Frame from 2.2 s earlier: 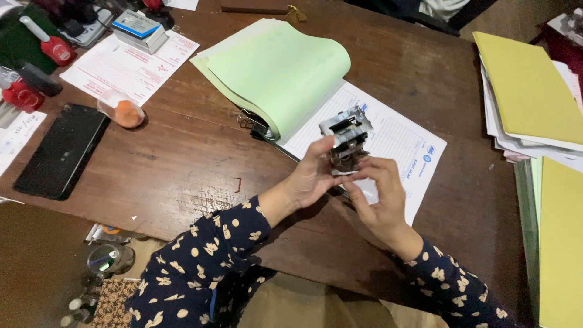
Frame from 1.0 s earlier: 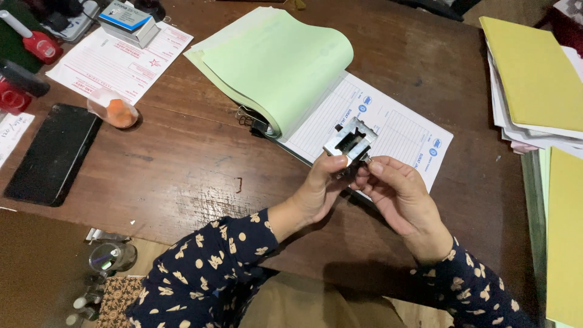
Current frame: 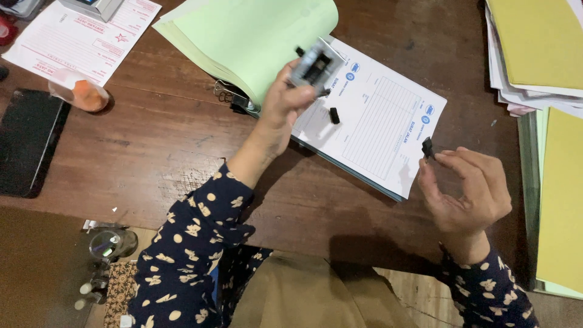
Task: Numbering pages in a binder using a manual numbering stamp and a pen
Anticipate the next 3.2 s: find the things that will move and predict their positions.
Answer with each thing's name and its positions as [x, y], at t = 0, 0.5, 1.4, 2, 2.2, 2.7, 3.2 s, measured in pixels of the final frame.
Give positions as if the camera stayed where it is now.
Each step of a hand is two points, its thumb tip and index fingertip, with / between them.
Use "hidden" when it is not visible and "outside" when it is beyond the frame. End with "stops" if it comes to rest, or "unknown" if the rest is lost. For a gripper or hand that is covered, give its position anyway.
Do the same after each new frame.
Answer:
metal numbering stamp: [314, 68] [353, 91] [382, 90] stops
small black ink pad holder: [428, 148] [316, 195] stops
white form with red print: [80, 38] [80, 38] [80, 38] [80, 38] [80, 38] [80, 38] [19, 25]
small blue and white box: [95, 7] [95, 7] [95, 7] [109, 2] [109, 2] outside outside
left hand: [312, 93]/[310, 60] [364, 124]/[347, 69] [235, 64]/[226, 16] [111, 26]/outside [112, 22]/outside outside [152, 30]/[115, 15]
right hand: [427, 157]/[440, 158] [319, 205]/[324, 201] [352, 187]/[359, 188] [382, 144]/[386, 150] [376, 147]/[379, 152] [378, 147]/[379, 155] [373, 154]/[375, 157]

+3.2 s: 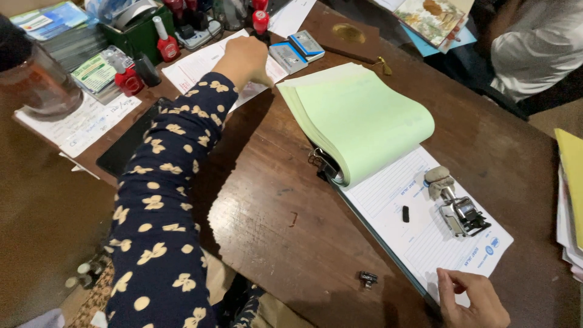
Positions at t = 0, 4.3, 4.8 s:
left hand: [276, 87]/[254, 68] [122, 234]/[120, 237] [127, 241]/[121, 243]

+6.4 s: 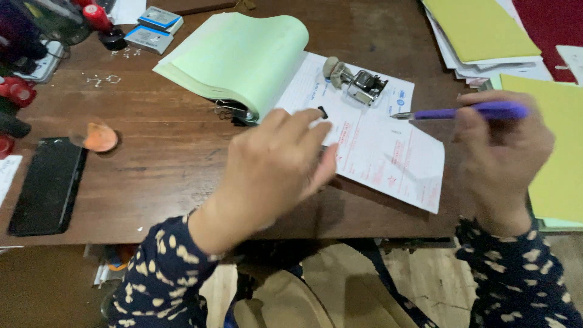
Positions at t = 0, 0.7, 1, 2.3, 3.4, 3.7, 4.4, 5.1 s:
small black ink pad holder: [323, 188] [323, 188] [323, 188] [323, 188] [323, 188] [323, 188] [323, 188] [320, 167]
small black felt ink pad: [322, 112] [322, 112] [322, 112] [322, 112] [315, 121] [344, 120] [366, 126] [366, 126]
white form with red print: [384, 157] [376, 154] [333, 167] [313, 154] [315, 156] [364, 147] [389, 155] [389, 155]
purple pen-style craft knife: [460, 113] [404, 99] [398, 97] [373, 102] [368, 111] [411, 91] [514, 119] [472, 103]
left hand: [335, 142]/[321, 131] [320, 146]/[318, 135] [264, 151]/[271, 147] [289, 157]/[264, 113] [290, 159]/[268, 123] [356, 170]/[335, 130] [291, 184]/[292, 185] [321, 174]/[302, 184]
right hand: [467, 104]/[472, 97] [421, 90]/[417, 89] [415, 89]/[411, 89] [380, 96]/[379, 93] [374, 108]/[371, 105] [418, 87]/[419, 84] [552, 158]/[532, 152] [496, 109]/[483, 103]

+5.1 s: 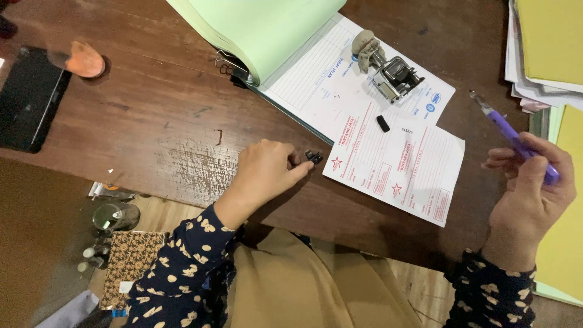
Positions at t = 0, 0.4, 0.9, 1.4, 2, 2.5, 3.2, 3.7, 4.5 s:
small black ink pad holder: [313, 158] [312, 160] [306, 159] [306, 159] [306, 159] [309, 165] [366, 124] stops
small black felt ink pad: [383, 123] [383, 123] [383, 123] [383, 123] [383, 123] [383, 123] [383, 123] [378, 123] [369, 124]
purple pen-style craft knife: [513, 137] [465, 126] hidden hidden [484, 102] [464, 111] [451, 134] [434, 136] [431, 129]
left hand: [312, 164]/[289, 169] [308, 147]/[292, 154] [49, 235]/[84, 197] [167, 161]/[175, 155] [199, 185]/[202, 178] [310, 158]/[308, 152] [366, 111]/[361, 115] [370, 110]/[360, 120] [366, 111]/[358, 120]
right hand: [539, 155]/[527, 140] [484, 146]/[473, 129] unknown

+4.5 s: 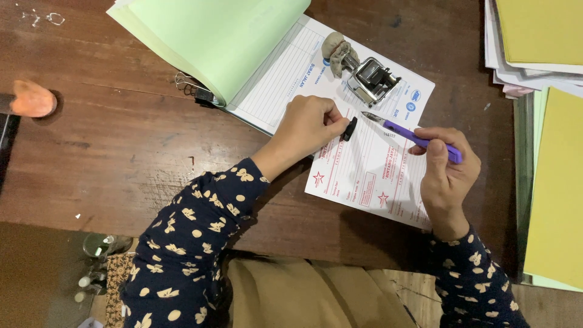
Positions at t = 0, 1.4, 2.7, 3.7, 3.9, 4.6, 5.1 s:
small black ink pad holder: [346, 130] [347, 130] [345, 129] [346, 130] [346, 130] [350, 126] [357, 141]
small black felt ink pad: [351, 128] [350, 130] [349, 129] [350, 131] [350, 130] [354, 127] [360, 142]
purple pen-style craft knife: [412, 137] [400, 153] [401, 156] [396, 148] [395, 149] [430, 153] [430, 142]
left hand: [344, 121]/[337, 131] [343, 118]/[336, 131] [341, 118]/[336, 130] [341, 120]/[336, 130] [342, 119]/[336, 129] [347, 113]/[342, 116] [356, 127]/[347, 127]
right hand: [435, 140]/[422, 134] [419, 150]/[405, 151] [426, 154]/[408, 156] [415, 148]/[402, 149] [414, 154]/[402, 152] [483, 161]/[453, 163] [475, 133]/[454, 141]

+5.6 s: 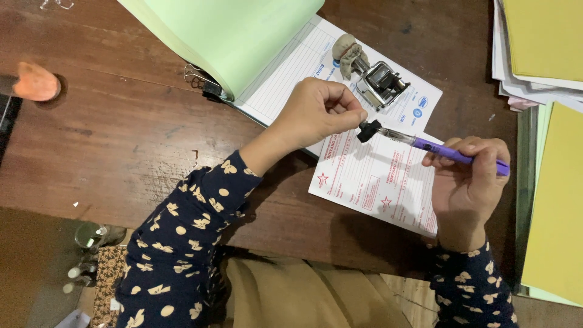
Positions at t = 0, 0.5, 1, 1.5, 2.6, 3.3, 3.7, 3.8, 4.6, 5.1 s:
small black ink pad holder: [368, 130] [373, 123] [378, 119] [373, 109] [291, 76] [278, 60] [185, 76] [110, 101] [67, 147] [120, 74]
small black felt ink pad: [370, 132] [375, 125] [379, 121] [375, 110] [293, 77] [280, 60] [188, 75] [112, 101] [70, 147] [121, 72]
white form with red print: [377, 177] [377, 177] [377, 177] [377, 177] [558, 28] [435, 17] [365, 33] stops
purple pen-style craft knife: [443, 151] [433, 152] [447, 143] [482, 134] outside [457, 32] [405, 60] stops
black ink bottle: hidden hidden hidden hidden hidden outside outside outside outside [156, 125]
left hand: [365, 117]/[360, 120] [368, 109]/[361, 114] [369, 107]/[364, 112] [363, 97]/[357, 104] [273, 65]/[272, 72] [260, 50]/[262, 57] [159, 72]/[168, 76] [92, 102]/[101, 105] [48, 143]/[52, 140] [102, 81]/[122, 80]
right hand: [487, 151]/[466, 156] [474, 151]/[456, 155] [492, 147]/[470, 150] [541, 156]/[510, 137] outside [462, 53]/[454, 43] outside outside outside [168, 142]/[133, 102]

